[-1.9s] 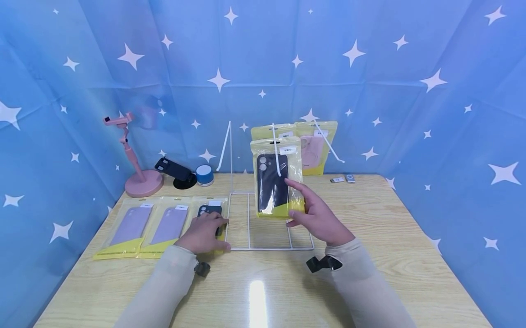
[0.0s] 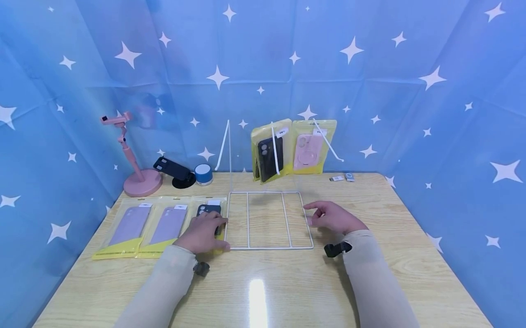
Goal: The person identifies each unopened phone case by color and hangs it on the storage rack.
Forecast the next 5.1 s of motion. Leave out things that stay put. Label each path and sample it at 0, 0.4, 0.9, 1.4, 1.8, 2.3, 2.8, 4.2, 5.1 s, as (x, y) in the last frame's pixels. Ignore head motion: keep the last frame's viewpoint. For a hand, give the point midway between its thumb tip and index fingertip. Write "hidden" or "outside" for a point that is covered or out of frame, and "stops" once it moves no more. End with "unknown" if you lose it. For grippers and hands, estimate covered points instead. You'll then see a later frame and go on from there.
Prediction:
black phone case in yellow pouch: (208, 219) (208, 219) (208, 219) (208, 219) (206, 223) (207, 223) (208, 223) (208, 219) (207, 199)
left hand: (236, 234) (236, 233) (233, 226) (208, 214) (214, 218) (215, 218) (215, 218) (211, 211) (206, 206)

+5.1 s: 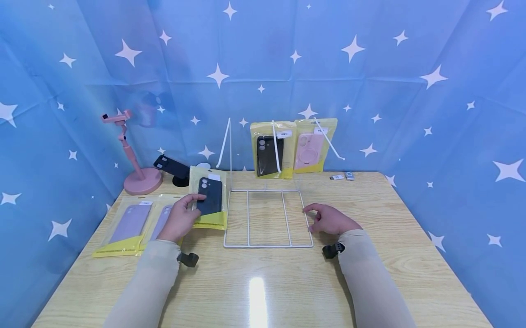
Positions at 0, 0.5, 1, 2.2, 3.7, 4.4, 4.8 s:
black phone case in yellow pouch: (208, 198) (205, 188) (208, 186) (240, 197) (250, 202) (254, 203) (257, 205)
left hand: (207, 204) (204, 202) (206, 203) (231, 213) (238, 218) (241, 222) (242, 224)

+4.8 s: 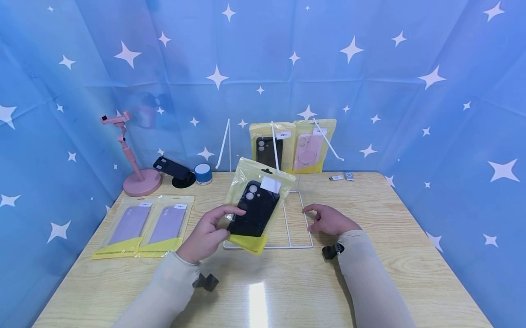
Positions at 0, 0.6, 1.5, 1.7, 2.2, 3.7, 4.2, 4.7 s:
black phone case in yellow pouch: (256, 206) (259, 208) (264, 212) (265, 213) (265, 213) (269, 205) (269, 202) (270, 200)
left hand: (242, 224) (243, 227) (245, 232) (246, 233) (246, 232) (256, 226) (257, 223) (258, 222)

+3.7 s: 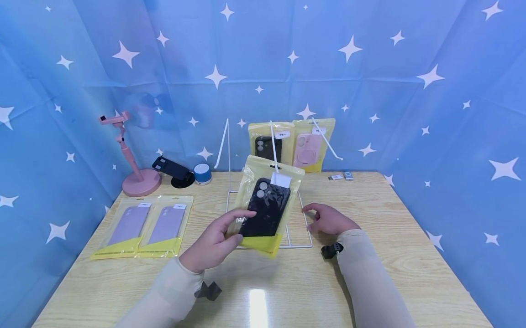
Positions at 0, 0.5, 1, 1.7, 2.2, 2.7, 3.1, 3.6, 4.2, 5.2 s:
black phone case in yellow pouch: (268, 205) (268, 202) (269, 200) (269, 196) (269, 190) (269, 186) (270, 185) (269, 182) (270, 179) (270, 176)
left hand: (255, 225) (256, 223) (258, 222) (260, 217) (262, 210) (263, 206) (263, 204) (264, 202) (264, 199) (265, 195)

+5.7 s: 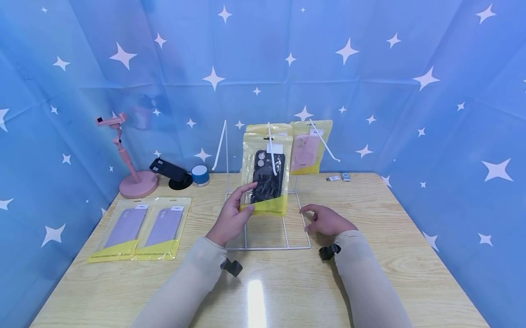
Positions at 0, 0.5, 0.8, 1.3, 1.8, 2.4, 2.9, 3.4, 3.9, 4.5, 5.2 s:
black phone case in yellow pouch: (266, 174) (266, 167) (266, 167) (265, 164) (265, 157) stops
purple phone case in yellow pouch: (164, 228) (164, 228) (164, 228) (164, 228) (164, 228) (164, 228) (164, 228) (166, 226) (173, 222) (176, 221) (179, 221)
left hand: (261, 195) (260, 194) (260, 193) (260, 192) (251, 192) (205, 196) (171, 201) (176, 205) (181, 208) stops

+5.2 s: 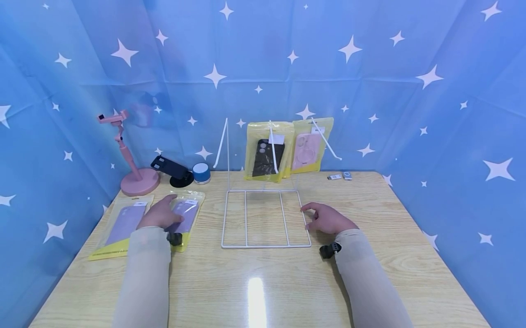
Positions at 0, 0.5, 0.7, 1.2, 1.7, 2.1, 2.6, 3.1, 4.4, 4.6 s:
purple phone case in yellow pouch: (181, 219) (185, 215) (188, 212) (192, 199) (195, 182) (192, 174) (190, 170) (189, 182) (202, 197) (203, 197)
left hand: (184, 208) (189, 202) (191, 198) (194, 194) (191, 183) (192, 182) (188, 183) (182, 193) (190, 202) (191, 202)

